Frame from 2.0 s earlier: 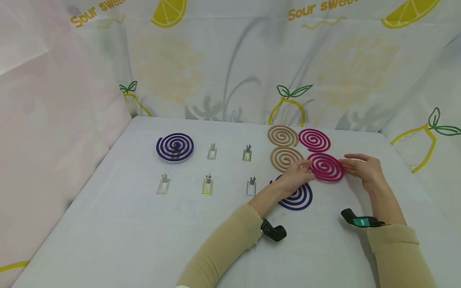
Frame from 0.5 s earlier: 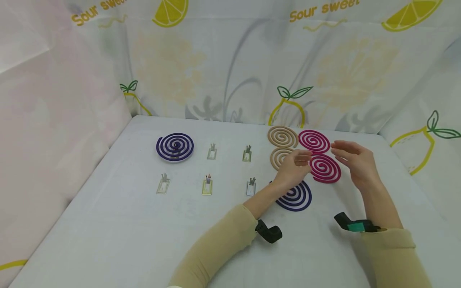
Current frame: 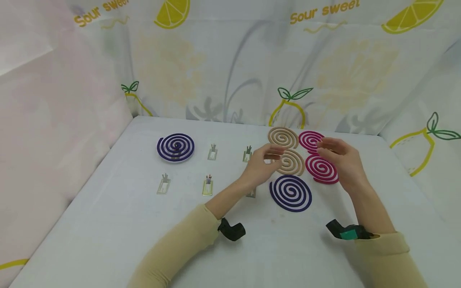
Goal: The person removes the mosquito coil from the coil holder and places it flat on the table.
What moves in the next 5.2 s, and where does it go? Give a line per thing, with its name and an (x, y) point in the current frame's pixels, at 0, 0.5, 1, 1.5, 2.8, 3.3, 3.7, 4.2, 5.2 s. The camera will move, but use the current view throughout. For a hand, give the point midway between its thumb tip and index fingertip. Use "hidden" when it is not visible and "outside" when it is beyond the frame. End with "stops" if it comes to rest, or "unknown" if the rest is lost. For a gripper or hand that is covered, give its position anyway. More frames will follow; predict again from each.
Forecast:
purple mosquito coil: (176, 147) (176, 147) (176, 147) (176, 147) (176, 147) (176, 148) (176, 147) (176, 145) (188, 143)
left hand: (279, 156) (236, 159) (193, 146) (160, 137) (152, 142) (153, 142) (153, 142) (153, 141) (165, 137)
right hand: (316, 143) (291, 150) (254, 145) (216, 139) (191, 152) (190, 152) (191, 151) (191, 150) (203, 142)

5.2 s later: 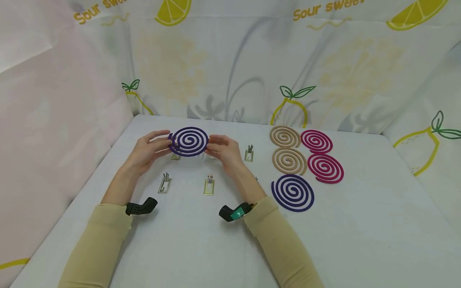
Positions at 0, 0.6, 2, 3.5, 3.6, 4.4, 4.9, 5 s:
purple mosquito coil: (189, 142) (196, 141) (216, 150) (270, 169) (273, 169) (303, 174) (320, 181) (322, 182)
left hand: (166, 136) (172, 137) (192, 143) (247, 161) (250, 162) (280, 166) (295, 172) (297, 174)
right hand: (204, 141) (212, 137) (231, 149) (286, 165) (289, 165) (318, 171) (335, 178) (338, 179)

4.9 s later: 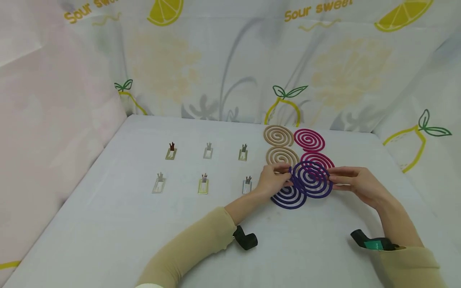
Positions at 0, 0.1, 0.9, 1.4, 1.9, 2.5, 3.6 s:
purple mosquito coil: (312, 179) (315, 180) (326, 190) (328, 194) (331, 196) stops
left hand: (288, 171) (290, 172) (301, 184) (306, 189) stops
right hand: (327, 175) (329, 177) (340, 186) (342, 189) (345, 191) stops

